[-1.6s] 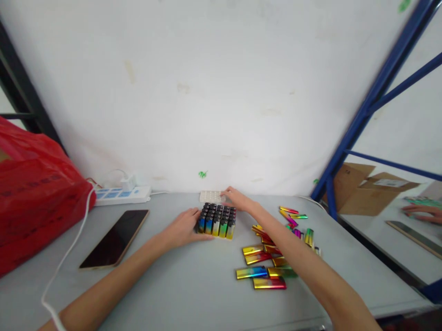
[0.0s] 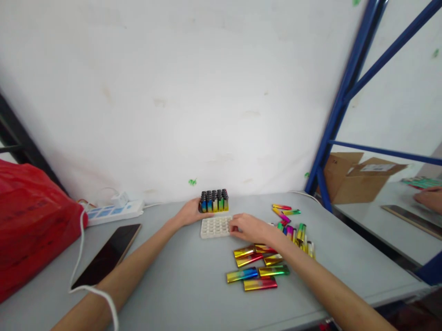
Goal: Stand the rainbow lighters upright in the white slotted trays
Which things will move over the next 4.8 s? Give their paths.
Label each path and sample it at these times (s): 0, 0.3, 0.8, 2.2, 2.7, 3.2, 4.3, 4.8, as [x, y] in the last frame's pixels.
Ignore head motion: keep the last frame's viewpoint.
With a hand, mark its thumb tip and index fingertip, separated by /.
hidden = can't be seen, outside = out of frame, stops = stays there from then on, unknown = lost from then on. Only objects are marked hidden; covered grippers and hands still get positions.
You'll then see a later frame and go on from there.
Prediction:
white slotted tray: [217, 227] [214, 237] stops
red and gold lighter: hidden hidden hidden hidden [230, 217] hidden [209, 224] [207, 223]
right hand: [231, 232]/[232, 234] [243, 219]/[243, 218] [254, 224]/[254, 220] unknown

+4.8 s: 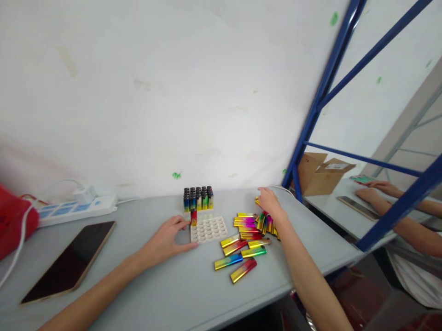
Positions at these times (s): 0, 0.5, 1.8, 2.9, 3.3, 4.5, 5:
red and gold lighter: [259, 200] hidden [221, 200] [202, 220] [200, 219] [194, 221] [194, 221]
green and gold lighter: [269, 204] [269, 204] [269, 204] [269, 204] [269, 204] hidden [232, 196]

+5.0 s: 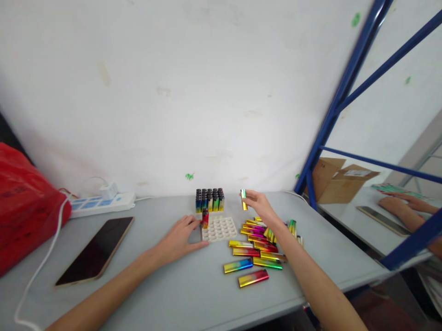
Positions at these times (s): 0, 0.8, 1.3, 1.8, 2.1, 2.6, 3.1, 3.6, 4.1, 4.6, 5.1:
green and gold lighter: [244, 200] [236, 209] [229, 215] [221, 217] [215, 220] [206, 224] stops
magenta and gold lighter: [264, 220] [264, 220] [264, 220] [264, 220] [264, 220] [264, 220] [264, 220] [258, 203] [242, 196] [233, 205] [228, 211]
right hand: [241, 200]/[240, 194] [227, 203]/[237, 215] [219, 210]/[230, 222] [214, 215]/[219, 222] [208, 222]/[214, 228] [203, 231]/[211, 231] [267, 212]/[263, 210] [255, 204]/[255, 204] [243, 188]/[240, 190] [224, 200]/[229, 212] [219, 206]/[225, 216]

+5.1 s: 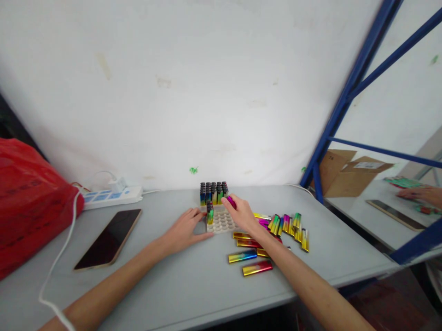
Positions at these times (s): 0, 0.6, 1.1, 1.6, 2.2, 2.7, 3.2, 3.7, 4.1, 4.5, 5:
magenta and gold lighter: [232, 203] [219, 213] [210, 220] [211, 219] [211, 219] [211, 219] [211, 219] [211, 219] [211, 219] [211, 219] hidden
silver and gold lighter: [259, 216] [259, 216] [259, 216] [256, 209] [252, 201] [248, 190] [247, 193] [240, 200] [221, 218] [215, 222] [206, 223]
right hand: [223, 199]/[228, 208] [214, 215]/[222, 223] [207, 223]/[211, 222] [256, 216]/[255, 215] [254, 202]/[253, 202] [250, 184]/[246, 188] [239, 189]/[242, 202] [232, 196]/[239, 207] [216, 215]/[224, 223] [212, 223]/[217, 224] [233, 206]/[235, 210]

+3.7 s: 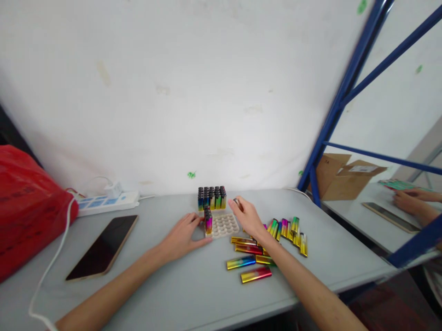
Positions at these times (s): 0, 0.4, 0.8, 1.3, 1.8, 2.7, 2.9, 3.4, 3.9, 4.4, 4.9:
silver and gold lighter: [238, 205] [219, 224] [213, 228] [203, 230] stops
magenta and gold lighter: [255, 226] [255, 226] [255, 226] [255, 225] [254, 225] [242, 203] [245, 202] [244, 205] [227, 215] [215, 216] [211, 215]
right hand: [230, 201]/[237, 212] [214, 221]/[222, 228] [210, 229]/[215, 230] [231, 211]/[233, 215] [253, 226]/[253, 226] [240, 195]/[238, 203] [237, 197]/[239, 206] [235, 199]/[241, 211] [220, 213]/[227, 221] [211, 217]/[213, 218] [227, 211]/[227, 207]

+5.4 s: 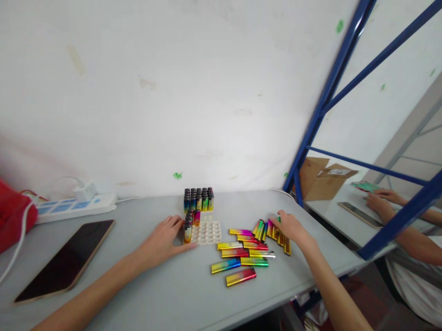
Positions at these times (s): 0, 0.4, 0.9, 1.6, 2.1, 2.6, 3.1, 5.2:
green and gold lighter: [280, 222] [250, 201] [218, 210] [208, 219] [200, 219] stops
green and gold lighter: hidden hidden [258, 230] [258, 230] [258, 230] [258, 230] [258, 230] [221, 213]
right hand: [274, 218]/[278, 215] [242, 194]/[244, 200] [215, 198]/[221, 213] [201, 215]/[206, 216] [195, 221]/[198, 219] [195, 221]/[208, 224] [256, 216]/[261, 212] [221, 199]/[217, 220]

